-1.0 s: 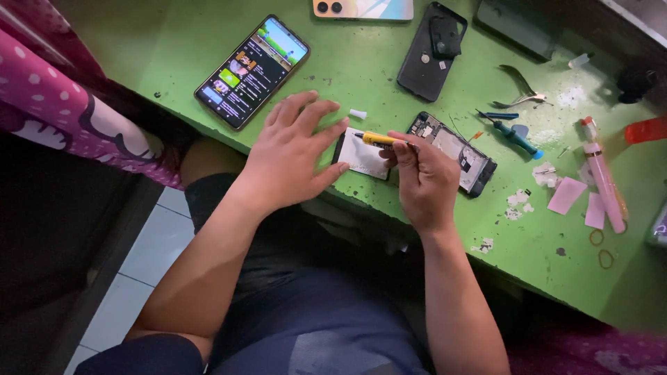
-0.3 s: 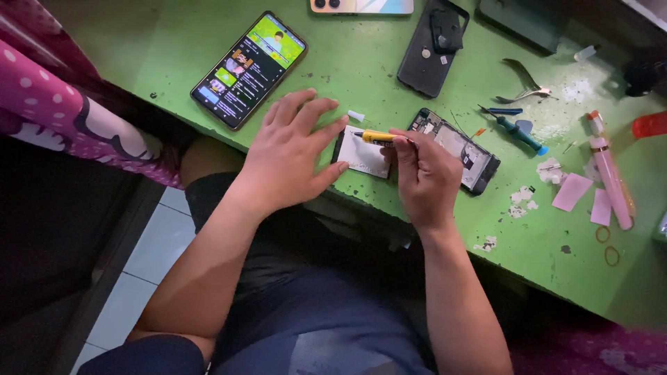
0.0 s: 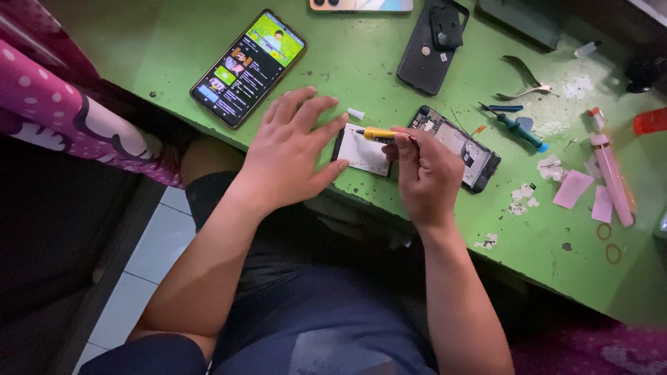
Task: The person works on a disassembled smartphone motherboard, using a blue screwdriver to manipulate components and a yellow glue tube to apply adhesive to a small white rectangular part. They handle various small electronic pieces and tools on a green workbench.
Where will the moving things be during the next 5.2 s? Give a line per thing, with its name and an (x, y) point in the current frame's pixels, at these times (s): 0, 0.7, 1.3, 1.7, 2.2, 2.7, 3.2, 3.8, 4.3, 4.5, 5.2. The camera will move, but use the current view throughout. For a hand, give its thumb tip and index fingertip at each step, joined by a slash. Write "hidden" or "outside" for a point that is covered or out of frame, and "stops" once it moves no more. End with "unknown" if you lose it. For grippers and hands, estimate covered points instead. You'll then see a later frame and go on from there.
yellow glue tube: (380, 134) (382, 136) (385, 135) (386, 135) (387, 137) (390, 136) (392, 138) (385, 155) (386, 154) (387, 154) (401, 155)
right hand: (405, 136)/(395, 130) (403, 138)/(395, 133) (405, 136)/(395, 135) (408, 136)/(398, 133) (411, 138)/(402, 137) (414, 138)/(403, 136) (412, 138)/(407, 137) (390, 169)/(396, 162) (392, 167)/(397, 158) (395, 165)/(398, 158) (413, 166)/(410, 157)

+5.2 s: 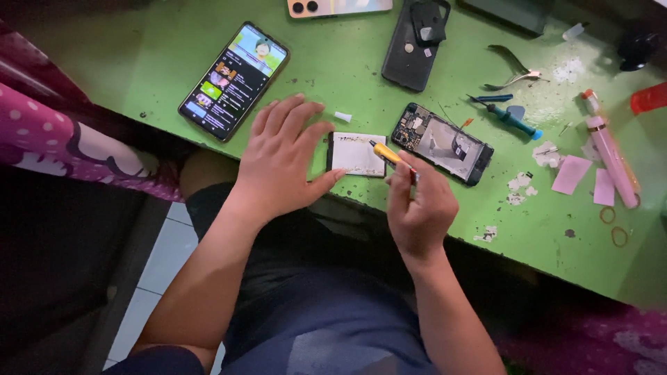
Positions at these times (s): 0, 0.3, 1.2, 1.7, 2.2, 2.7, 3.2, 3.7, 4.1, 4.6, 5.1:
yellow glue tube: (389, 155) (408, 151) (379, 197) (369, 205) (355, 192) (366, 199) (390, 218) (387, 215) (389, 216) (392, 215) (396, 214)
left hand: (341, 174)/(329, 127) (351, 177)/(359, 173) (388, 207)/(369, 204) (376, 210)/(351, 213) (380, 201)/(363, 191) (376, 207)/(391, 183) (404, 224)/(403, 202) (395, 218)/(394, 197) (398, 220)/(397, 199) (403, 219)/(401, 198) (402, 216)/(400, 195)
right hand: (402, 165)/(399, 156) (424, 167)/(420, 147) (402, 197)/(407, 183) (418, 189)/(419, 191) (449, 177)/(457, 167) (490, 198)/(471, 203) (428, 203)/(429, 197) (423, 203)/(421, 201) (419, 212)/(422, 202) (429, 205)/(421, 199) (432, 198)/(428, 205)

